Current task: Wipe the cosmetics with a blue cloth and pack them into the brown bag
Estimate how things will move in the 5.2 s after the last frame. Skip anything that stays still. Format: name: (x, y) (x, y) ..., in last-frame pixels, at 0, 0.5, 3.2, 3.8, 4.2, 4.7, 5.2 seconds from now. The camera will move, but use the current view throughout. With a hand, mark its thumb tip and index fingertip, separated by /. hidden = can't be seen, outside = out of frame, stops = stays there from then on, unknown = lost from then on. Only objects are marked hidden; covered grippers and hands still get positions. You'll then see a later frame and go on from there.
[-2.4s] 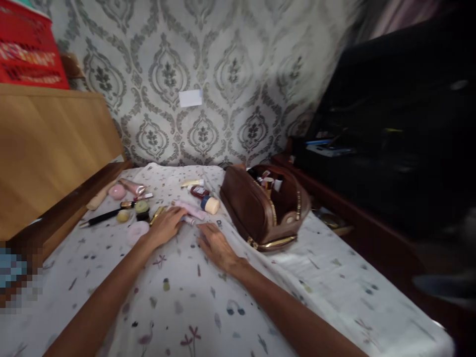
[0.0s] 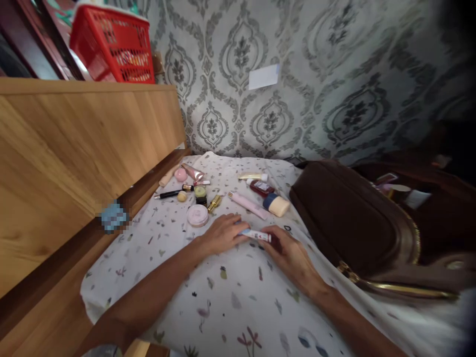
blue cloth: (244, 233) (250, 234) (240, 246) stops
slim white cosmetic tube: (258, 235) (259, 238) (263, 229) (269, 230) stops
left hand: (250, 237)/(246, 231) (253, 241)/(248, 232) (254, 233)/(253, 227) (260, 228)/(254, 228) (263, 228)/(254, 232) (261, 226)/(253, 229) (257, 221)/(250, 225)
right hand: (261, 237)/(260, 234) (262, 235)/(265, 245) (269, 225)/(272, 226) (286, 225)/(275, 221) (290, 225)/(282, 227) (294, 222)/(286, 224) (289, 227)/(281, 222)

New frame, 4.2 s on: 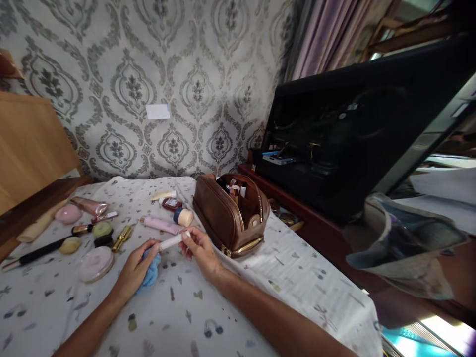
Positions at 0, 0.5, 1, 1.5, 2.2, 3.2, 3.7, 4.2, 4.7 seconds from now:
slim white cosmetic tube: (172, 242) (171, 242) (169, 244) (195, 226) (250, 188) (249, 194) stops
right hand: (180, 233)/(181, 237) (183, 230)/(184, 233) (180, 236)/(178, 233) (204, 220)/(198, 213) (257, 180)/(257, 176) (251, 191)/(248, 193) (257, 194)/(251, 198) (202, 279)/(211, 280) (184, 272)/(191, 276)

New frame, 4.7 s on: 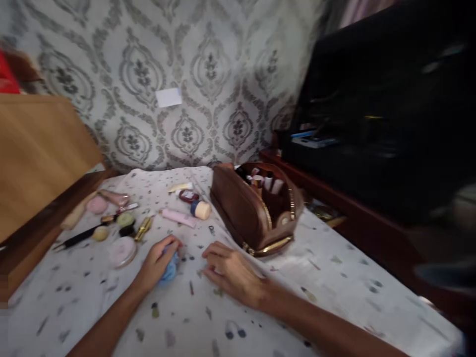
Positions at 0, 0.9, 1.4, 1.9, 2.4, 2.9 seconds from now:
blue cloth: (170, 269) (140, 255) (122, 248) (124, 249) (138, 242) (107, 246)
left hand: (181, 242)/(179, 253) (142, 226)/(148, 228) (121, 226)/(126, 229) (121, 227)/(127, 227) (140, 239)/(145, 233) (110, 224)/(116, 227)
right hand: (201, 270)/(208, 275) (181, 261)/(179, 265) (183, 261)/(180, 265) (182, 260)/(181, 263) (191, 248)/(188, 250) (202, 238)/(198, 235)

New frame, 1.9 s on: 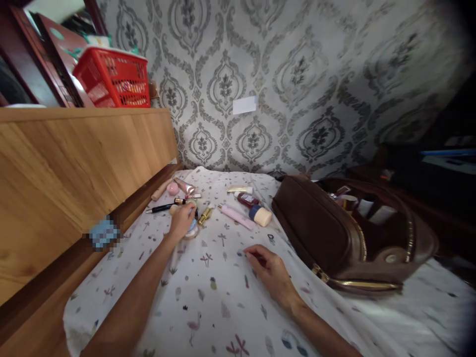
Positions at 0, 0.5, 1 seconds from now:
blue cloth: (193, 226) (204, 224) (183, 219)
left hand: (194, 208)/(196, 210) (206, 223)/(210, 219) (188, 204)/(189, 208)
right hand: (246, 252)/(242, 255) (255, 246)/(250, 247) (268, 241)/(262, 237)

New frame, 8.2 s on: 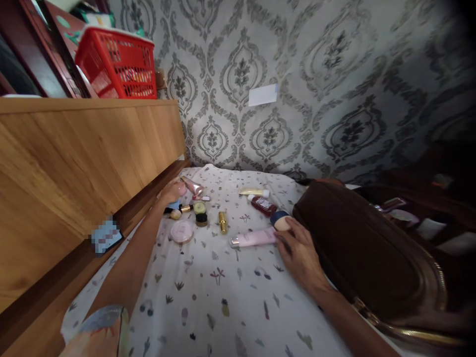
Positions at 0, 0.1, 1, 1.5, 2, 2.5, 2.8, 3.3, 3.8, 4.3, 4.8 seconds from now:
blue cloth: hidden (172, 200) (194, 212) (210, 251) hidden hidden hidden hidden (231, 249) (289, 258) (389, 272)
small lip gloss with white label: (203, 197) (203, 197) (212, 198) (212, 206) stops
brown leather cosmetics bag: (390, 260) (390, 260) (390, 260) (390, 260) (390, 260) (390, 260) (390, 260) (390, 260) (390, 260) (422, 265) (414, 265)
right hand: (279, 237)/(274, 233) (278, 237)/(274, 234) (280, 238)/(273, 234) (279, 238)/(272, 234) (279, 238)/(273, 234) (279, 238)/(273, 234) (279, 237)/(272, 234) (282, 236)/(276, 229) (277, 255)/(272, 248) (373, 326)/(353, 307) (373, 313)/(351, 304)

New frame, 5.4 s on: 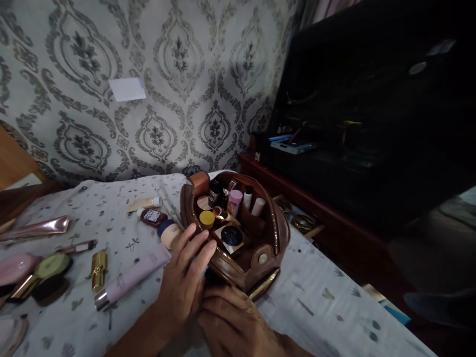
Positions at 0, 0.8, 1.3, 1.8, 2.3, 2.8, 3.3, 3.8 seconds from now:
right hand: (205, 314)/(192, 320) (209, 232)/(206, 236) (210, 224)/(204, 223) (238, 198)/(239, 200) (239, 196)/(243, 198) (239, 195)/(236, 194) (241, 199)/(244, 200) (240, 198)/(241, 200)

